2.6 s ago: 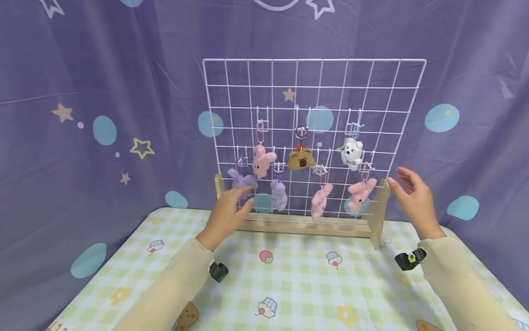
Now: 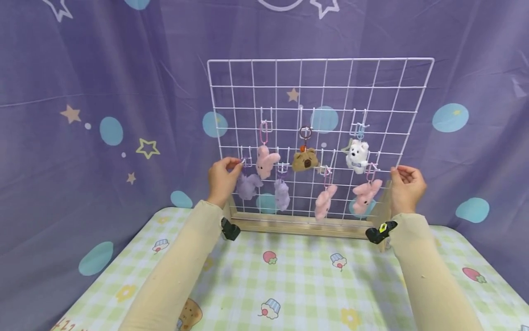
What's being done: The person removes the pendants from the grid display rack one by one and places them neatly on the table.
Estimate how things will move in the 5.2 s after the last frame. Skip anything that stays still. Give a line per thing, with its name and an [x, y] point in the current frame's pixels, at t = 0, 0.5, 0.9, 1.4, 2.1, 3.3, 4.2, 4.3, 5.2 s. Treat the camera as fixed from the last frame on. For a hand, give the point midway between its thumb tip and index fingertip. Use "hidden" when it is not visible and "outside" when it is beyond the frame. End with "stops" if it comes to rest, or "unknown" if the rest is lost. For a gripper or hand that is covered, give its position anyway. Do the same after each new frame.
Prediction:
purple plush bunny pendant: [247, 187] [242, 186] [240, 191] [248, 206] [252, 238] [260, 277] [268, 270] stops
left hand: [235, 162] [230, 160] [230, 164] [237, 180] [241, 211] [248, 253] [262, 246] stops

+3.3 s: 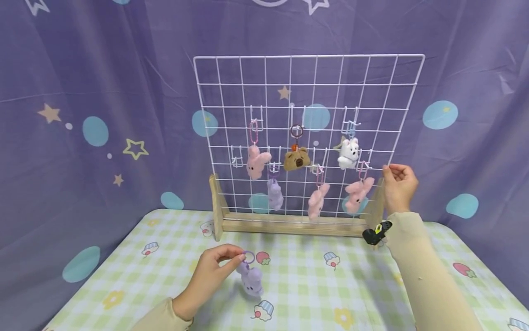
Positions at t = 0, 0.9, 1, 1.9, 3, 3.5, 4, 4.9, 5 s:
purple plush bunny pendant: [251, 280] [260, 272] stops
left hand: [239, 255] [254, 247] [255, 247] [258, 248] [251, 191] [246, 163] [242, 137] [244, 126] [244, 125]

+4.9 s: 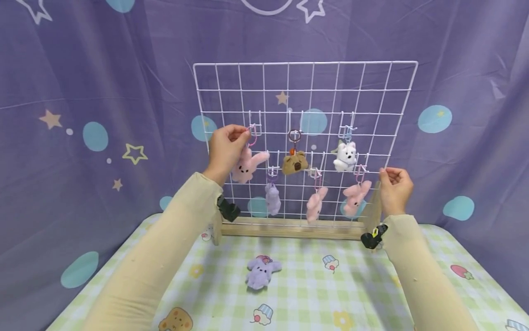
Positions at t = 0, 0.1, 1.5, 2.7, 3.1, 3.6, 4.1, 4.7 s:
pink plush bunny pendant: [246, 165] [247, 165] [271, 216] [291, 284] [294, 292] [295, 289] [296, 286] [292, 282]
left hand: [243, 131] [243, 130] [268, 184] [293, 260] [296, 269] [298, 261] [303, 257] [298, 252]

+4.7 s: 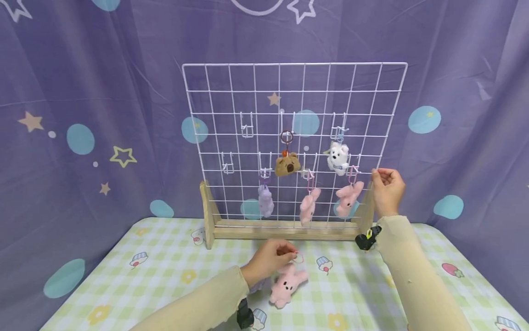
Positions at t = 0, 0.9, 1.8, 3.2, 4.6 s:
purple plush bunny pendant: [265, 200] [265, 200] [265, 200] [266, 200] [270, 213]
left hand: [291, 255] [279, 251] [256, 214] [255, 178] [261, 189]

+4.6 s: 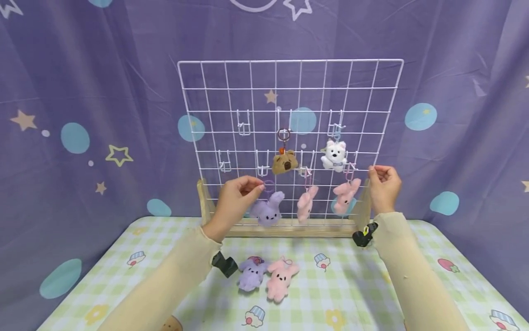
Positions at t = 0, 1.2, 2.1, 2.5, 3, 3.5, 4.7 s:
purple plush bunny pendant: [268, 211] [306, 278] [307, 305] [311, 298] [312, 295] stops
left hand: [258, 186] [298, 252] [299, 278] [305, 273] [307, 268] [305, 267] [293, 213]

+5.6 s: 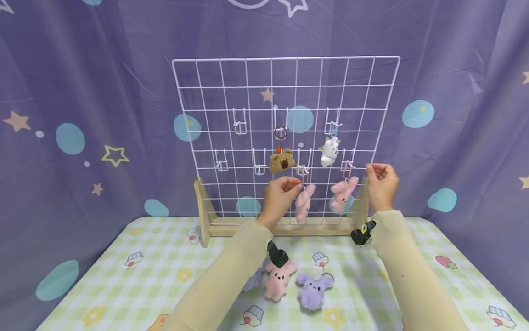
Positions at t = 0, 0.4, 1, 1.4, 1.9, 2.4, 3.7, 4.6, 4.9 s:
pink plush bunny pendant: [303, 202] [303, 202] [304, 202] [300, 202] [299, 199] [309, 212] [355, 283] [370, 313] [362, 311]
left hand: [295, 184] [296, 182] [299, 178] [298, 175] [298, 171] [311, 182] [357, 257] [367, 291] [365, 285]

